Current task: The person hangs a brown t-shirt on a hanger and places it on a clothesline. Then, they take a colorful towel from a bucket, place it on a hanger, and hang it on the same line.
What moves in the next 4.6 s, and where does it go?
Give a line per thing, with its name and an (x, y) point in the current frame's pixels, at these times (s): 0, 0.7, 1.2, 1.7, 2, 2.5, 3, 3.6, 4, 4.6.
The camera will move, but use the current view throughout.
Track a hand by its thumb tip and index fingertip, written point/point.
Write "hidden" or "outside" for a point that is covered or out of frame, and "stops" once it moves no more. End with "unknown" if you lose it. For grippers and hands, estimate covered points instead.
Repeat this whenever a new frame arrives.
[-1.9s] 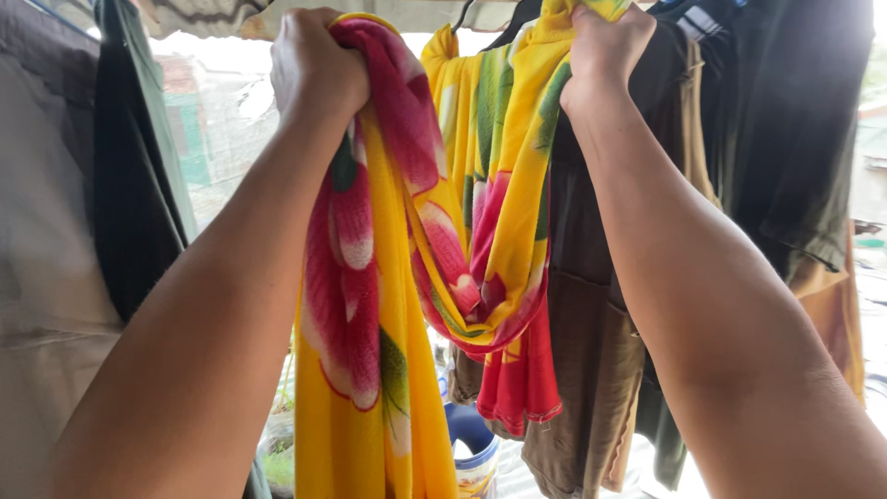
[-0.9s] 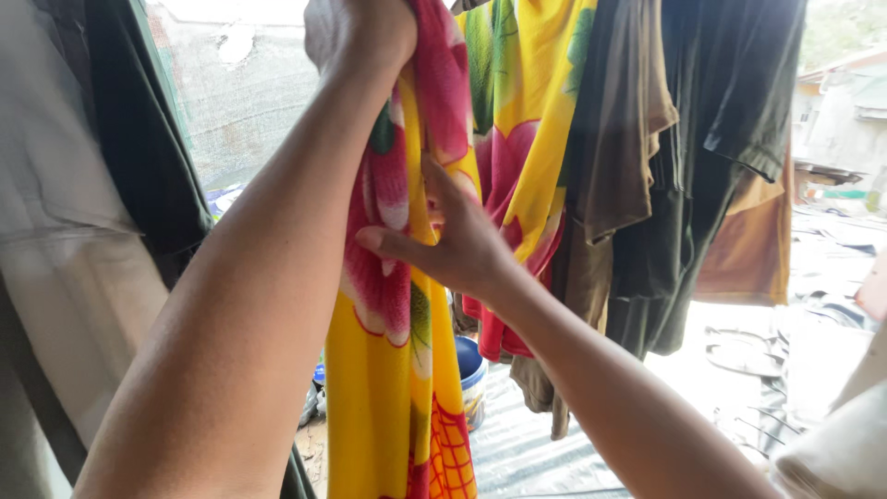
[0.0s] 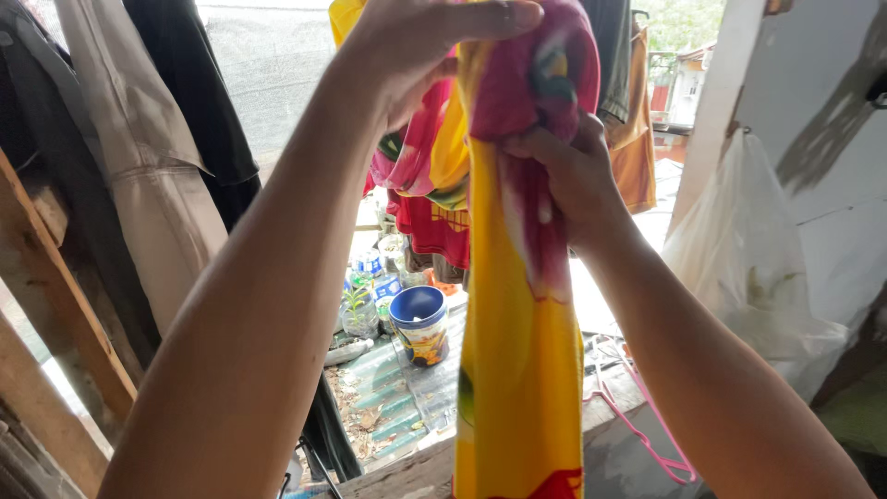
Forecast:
yellow and red floral towel: (506, 208) (542, 273) (524, 303) (510, 334) (512, 332) (534, 331) (540, 321) (544, 316) (541, 312) (544, 338)
left hand: (519, 26)/outside (488, 255)/(543, 267) (470, 308)/(486, 301) (461, 339)/(489, 331) (449, 346)/(450, 347) (535, 367)/(539, 355) (579, 380)/(562, 335) (533, 344)/(524, 323) (611, 319)/(584, 309) (427, 458)/(382, 445)
right hand: (513, 141)/(504, 112) (585, 258)/(541, 288) (584, 294)/(554, 295) (588, 301)/(555, 305) (628, 305)/(576, 316) (594, 321)/(581, 319) (626, 311)/(597, 298) (730, 315)/(692, 300) (548, 420)/(549, 351) (568, 339)/(564, 292)

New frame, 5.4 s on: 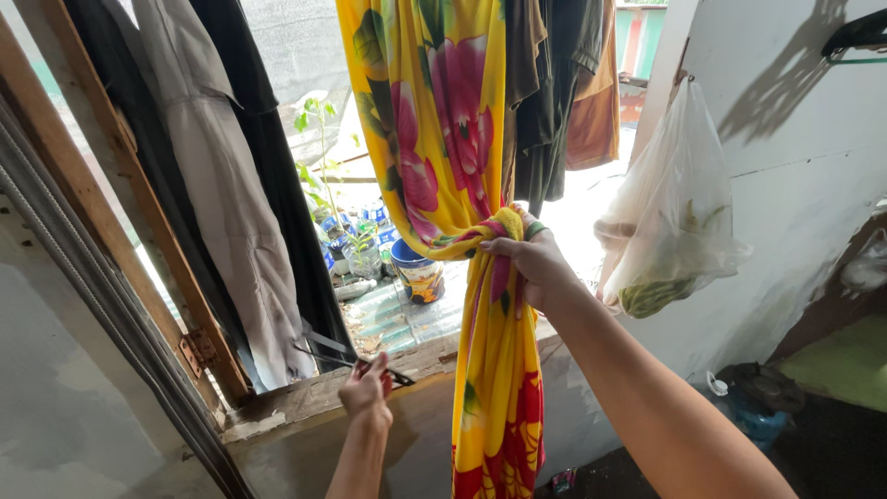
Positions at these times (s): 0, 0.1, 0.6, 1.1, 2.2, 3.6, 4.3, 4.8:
yellow and red floral towel: (478, 236) (477, 232) (465, 238) (471, 248) (448, 240) (457, 230) (427, 222) (422, 286)
black plastic hanger: (346, 360) (374, 331) (511, 254) (527, 312) (570, 341) (571, 346) (593, 399) (544, 348)
left hand: (384, 356)/(375, 358) (423, 332)/(396, 323) (516, 327)/(490, 276) (510, 327)/(472, 303) (448, 225)/(419, 245) (403, 144)/(421, 143) (321, 153)/(382, 157) (366, 257)/(387, 200)
right hand: (485, 242)/(494, 220) (478, 239)/(489, 216) (471, 260)/(475, 237) (486, 248)/(481, 220) (501, 264)/(495, 274) (518, 271)/(506, 255) (467, 321)/(461, 299) (491, 283)/(484, 284)

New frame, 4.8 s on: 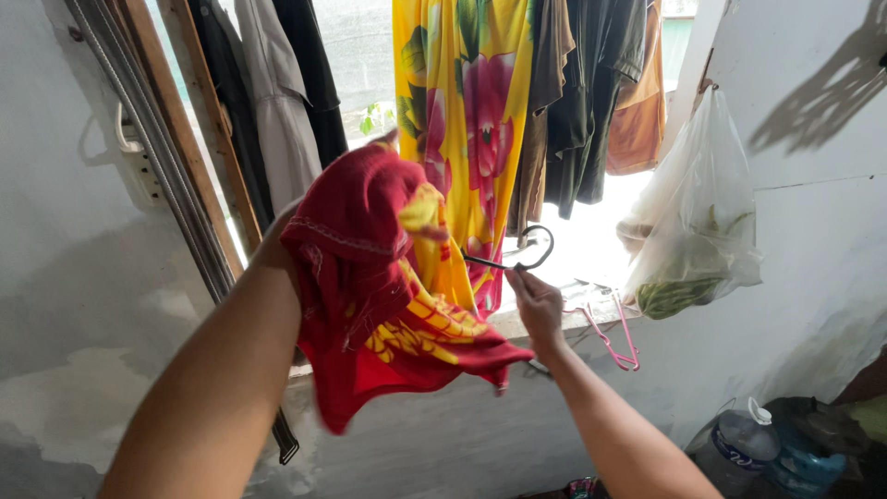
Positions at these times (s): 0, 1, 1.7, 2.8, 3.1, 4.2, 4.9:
yellow and red floral towel: (423, 243) (407, 270) (422, 270) (499, 292) (495, 277) (479, 264) (511, 263)
black plastic hanger: (499, 284) (483, 296) (485, 274) (485, 256) (530, 263) (516, 221) (577, 215)
left hand: (377, 210)/(404, 173) (374, 249)/(397, 272) (397, 326)/(402, 274) (497, 336)/(495, 327) (460, 245)/(453, 248) (404, 274)/(403, 288) (441, 220)/(438, 230)
right hand: (510, 273)/(504, 275) (476, 286)/(475, 279) (481, 240)/(478, 237) (505, 232)/(503, 235) (516, 251)/(517, 248) (540, 202)/(540, 200) (617, 178)/(618, 188)

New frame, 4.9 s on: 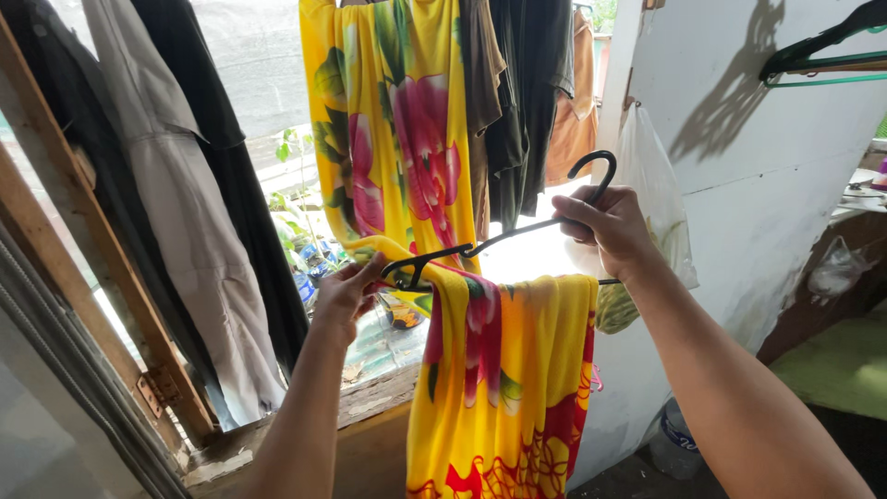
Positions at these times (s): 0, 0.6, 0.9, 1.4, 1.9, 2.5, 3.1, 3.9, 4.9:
yellow and red floral towel: (464, 298) (448, 298) (428, 286) (425, 294) (426, 297) (444, 294) (427, 295) (400, 302) (421, 270)
black plastic hanger: (527, 243) (492, 262) (482, 222) (480, 215) (473, 213) (449, 226) (471, 220) (466, 242) (497, 260)
left hand: (381, 259)/(378, 268) (354, 212)/(362, 206) (272, 203)/(292, 207) (368, 278)/(347, 267) (340, 265)/(329, 289) (428, 271)/(434, 273) (337, 259)/(349, 290) (325, 258)/(330, 261) (241, 171)/(251, 162)
right hand: (561, 202)/(563, 211) (513, 224)/(518, 239) (518, 201)/(528, 199) (479, 193)/(494, 193) (482, 189)/(497, 189) (453, 206)/(467, 211) (481, 198)/(493, 201) (488, 231)/(492, 220) (517, 247)/(521, 239)

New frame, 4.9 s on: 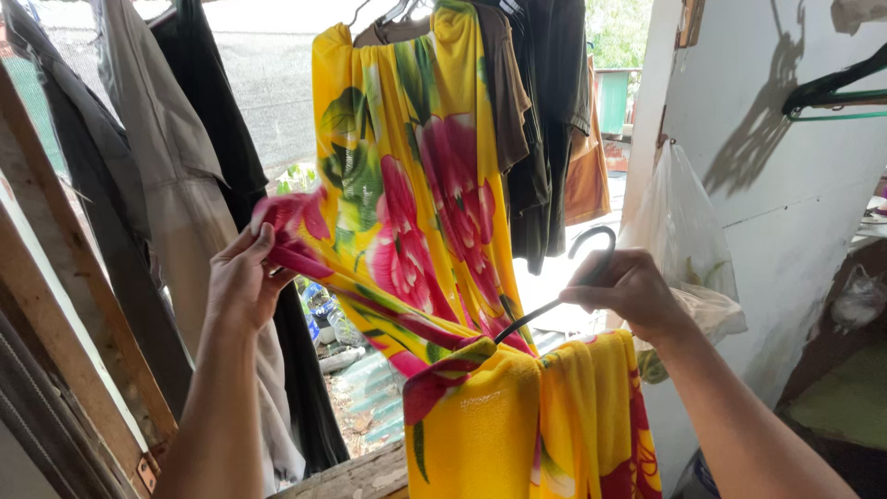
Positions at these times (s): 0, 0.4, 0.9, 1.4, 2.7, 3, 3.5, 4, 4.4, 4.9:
yellow and red floral towel: (464, 326) (446, 331) (459, 352) (478, 358) (465, 358) (454, 362) (462, 343) (451, 347) (472, 346) (473, 346)
black plastic hanger: (547, 312) (503, 289) (468, 283) (482, 276) (467, 265) (471, 271) (453, 240) (469, 253) (437, 266) (486, 271)
left hand: (266, 227)/(275, 216) (339, 270)/(338, 263) (441, 300)/(429, 278) (464, 294)/(451, 285) (443, 255)/(427, 261) (453, 267)/(437, 272) (427, 234)/(417, 249) (450, 242)/(436, 246) (410, 266)/(394, 279) (499, 300)/(464, 298)
right hand: (569, 297)/(572, 288) (526, 273)/(529, 263) (475, 267)/(484, 257) (491, 259)/(492, 259) (565, 314)/(560, 305) (545, 333)/(549, 335) (502, 400)/(499, 398) (499, 348)/(489, 360) (604, 259)/(583, 270) (542, 290)/(518, 296)

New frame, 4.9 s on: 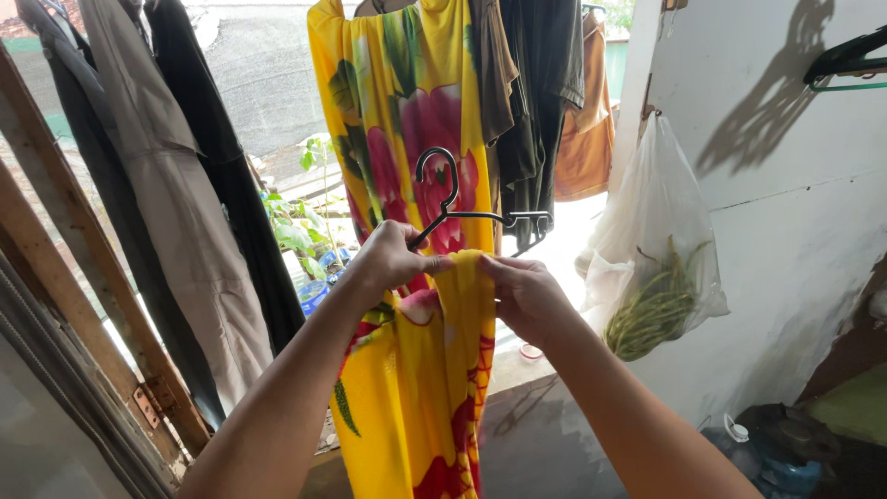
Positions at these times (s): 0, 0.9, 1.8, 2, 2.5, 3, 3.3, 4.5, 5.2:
yellow and red floral towel: (423, 305) (426, 323) (442, 324) (442, 332) (428, 337) (436, 343) (430, 335) (418, 286) (448, 302)
black plastic hanger: (443, 236) (420, 246) (419, 246) (426, 254) (450, 286) (421, 273) (418, 254) (417, 195) (439, 190)
left hand: (451, 264)/(423, 261) (403, 265)/(392, 257) (416, 251)/(386, 266) (420, 250)/(398, 264) (443, 291)/(432, 288) (398, 274)/(396, 273) (408, 246)/(393, 258) (491, 283)/(503, 268) (445, 260)/(437, 257)
right hand: (488, 256)/(468, 261) (509, 254)/(499, 276) (579, 263)/(569, 265) (574, 283)/(571, 282) (511, 260)/(500, 250) (528, 296)/(527, 281) (538, 247)/(518, 244) (485, 216)/(489, 225) (505, 218)/(505, 228)

